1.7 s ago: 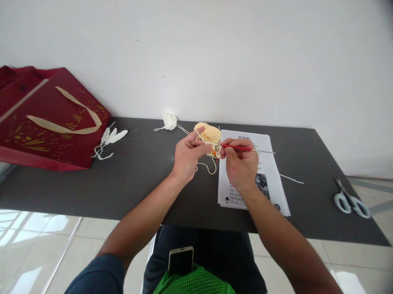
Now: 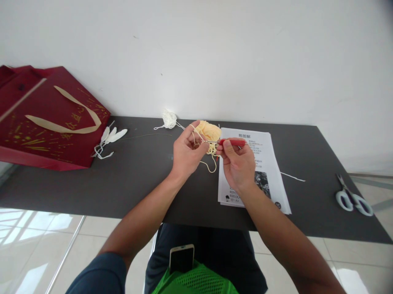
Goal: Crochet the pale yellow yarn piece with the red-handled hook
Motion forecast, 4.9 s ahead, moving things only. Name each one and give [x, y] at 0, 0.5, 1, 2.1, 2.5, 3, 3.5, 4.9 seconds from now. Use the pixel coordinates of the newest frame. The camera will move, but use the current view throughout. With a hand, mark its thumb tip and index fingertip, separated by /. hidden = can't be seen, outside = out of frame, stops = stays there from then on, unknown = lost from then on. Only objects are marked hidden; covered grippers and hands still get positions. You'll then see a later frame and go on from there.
red-handled crochet hook: [233, 142] [233, 150] [230, 149] [244, 144] [244, 144] [244, 144] [240, 143] [231, 143]
small pale yellow crochet piece: [209, 146] [211, 146] [210, 145] [207, 148] [206, 151] [202, 152] [201, 153] [212, 146]
left hand: [211, 143]/[202, 121] [213, 140]/[203, 122] [211, 139]/[206, 127] [210, 146]/[206, 128] [211, 151]/[213, 134] [207, 153]/[212, 140] [205, 155]/[209, 147] [213, 147]/[213, 131]
right hand: [225, 139]/[226, 141] [222, 146]/[221, 142] [219, 149]/[219, 142] [228, 144]/[235, 143] [231, 144]/[237, 143] [231, 145]/[236, 144] [230, 144]/[235, 144] [225, 138]/[226, 142]

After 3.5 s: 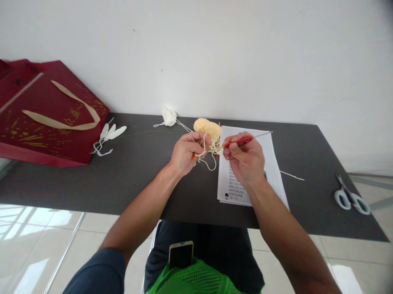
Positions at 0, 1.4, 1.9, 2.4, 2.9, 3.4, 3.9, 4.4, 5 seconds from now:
red-handled crochet hook: [241, 141] [231, 141] [228, 142] [231, 141] [243, 144] [244, 145] [237, 141] [240, 142] [244, 146]
small pale yellow crochet piece: [201, 151] [212, 144] stops
left hand: [205, 153]/[210, 145] [214, 144]/[214, 129] [213, 144]/[210, 124] [211, 143]/[208, 126] [211, 144]/[207, 125] [212, 143]/[207, 127] [213, 143]/[206, 127] [212, 143]/[203, 123] [211, 143]/[203, 123]
right hand: [231, 142]/[235, 142] [226, 136]/[226, 140] [223, 137]/[223, 141] [226, 138]/[226, 140] [231, 143]/[239, 141] [232, 143]/[239, 142] [230, 137]/[232, 139] [232, 140]/[237, 141] [231, 144]/[238, 143]

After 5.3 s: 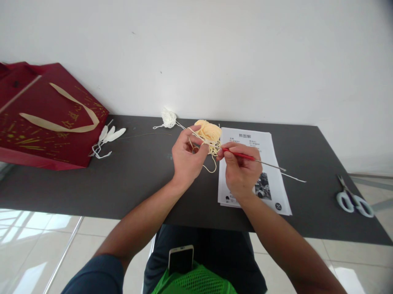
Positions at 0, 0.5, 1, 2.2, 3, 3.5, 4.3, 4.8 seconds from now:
red-handled crochet hook: [242, 155] [230, 172] [226, 166] [246, 145] [236, 141] [235, 143] [228, 163] [234, 144]
left hand: [208, 144]/[200, 128] [206, 141]/[196, 128] [209, 140]/[204, 126] [209, 148]/[207, 128] [212, 144]/[209, 140] [211, 145]/[206, 124] [210, 138]/[202, 121] [213, 143]/[205, 124]
right hand: [226, 152]/[233, 150] [213, 163]/[212, 156] [214, 159]/[212, 154] [231, 144]/[239, 145] [229, 139]/[233, 140] [226, 140]/[230, 140] [215, 157]/[216, 149] [227, 142]/[230, 140]

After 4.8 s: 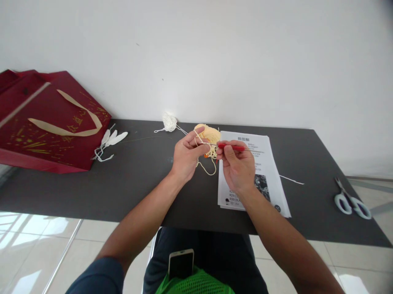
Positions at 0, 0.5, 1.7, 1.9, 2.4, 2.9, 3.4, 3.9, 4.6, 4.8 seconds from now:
red-handled crochet hook: [233, 147] [238, 148] [242, 147] [241, 146] [231, 146] [227, 147] [236, 149] [240, 150] [233, 159] [228, 164]
small pale yellow crochet piece: [209, 149] [209, 150] [201, 155] [201, 155] [209, 149] [211, 149] [208, 149] stops
left hand: [212, 146]/[205, 128] [213, 147]/[205, 127] [206, 155]/[210, 143] [204, 155]/[210, 145] [210, 147]/[209, 141] [213, 148]/[208, 127] [209, 148]/[206, 131] [208, 147]/[203, 131] [205, 144]/[199, 133] [204, 143]/[196, 131]
right hand: [226, 145]/[228, 144] [228, 147]/[234, 146] [231, 147]/[237, 147] [232, 147]/[236, 147] [226, 142]/[227, 146] [224, 143]/[225, 146] [228, 146]/[234, 146] [228, 148]/[236, 147] [221, 156]/[222, 152] [216, 160]/[216, 154]

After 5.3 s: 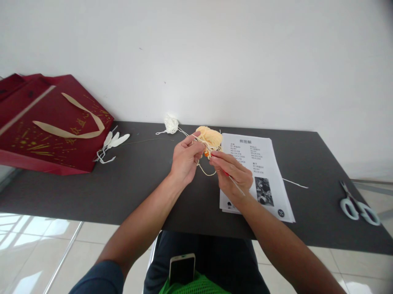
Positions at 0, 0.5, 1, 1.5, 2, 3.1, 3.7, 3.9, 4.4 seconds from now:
red-handled crochet hook: [225, 172] [243, 153] [246, 151] [248, 150] [240, 147] [237, 148] [237, 148] [236, 149] [226, 169]
small pale yellow crochet piece: [207, 149] [211, 153] [211, 154] [208, 157] [210, 154] [212, 153] [211, 152] stops
left hand: [209, 145]/[202, 133] [212, 151]/[207, 132] [211, 152]/[207, 129] [212, 158]/[215, 138] [213, 153]/[211, 148] [212, 152]/[203, 122] [214, 149]/[202, 124] [214, 148]/[200, 122] [211, 143]/[201, 129]
right hand: [214, 166]/[212, 160] [229, 151]/[235, 151] [233, 150]/[240, 150] [237, 148]/[244, 149] [234, 146]/[235, 147] [231, 145]/[232, 146] [232, 145]/[233, 145] [229, 145]/[230, 143] [213, 163]/[213, 155]

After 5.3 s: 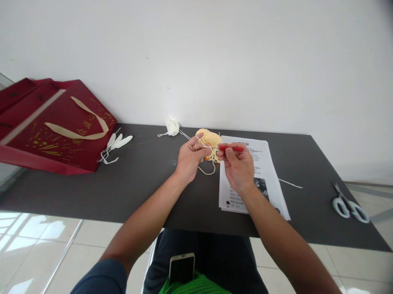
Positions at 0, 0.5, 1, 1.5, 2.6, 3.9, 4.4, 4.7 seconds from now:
red-handled crochet hook: [233, 149] [239, 147] [239, 148] [237, 148] [228, 147] [224, 146] [230, 145] [233, 146]
left hand: [213, 150]/[204, 134] [212, 151]/[203, 132] [209, 153]/[207, 134] [207, 156]/[211, 143] [216, 148]/[210, 133] [213, 148]/[205, 136] [208, 146]/[199, 133] [207, 146]/[199, 133]
right hand: [227, 148]/[230, 147] [231, 147]/[235, 146] [231, 148]/[238, 148] [231, 148]/[236, 147] [219, 143]/[223, 143] [216, 145]/[218, 145] [221, 143]/[225, 145] [224, 145]/[229, 146]

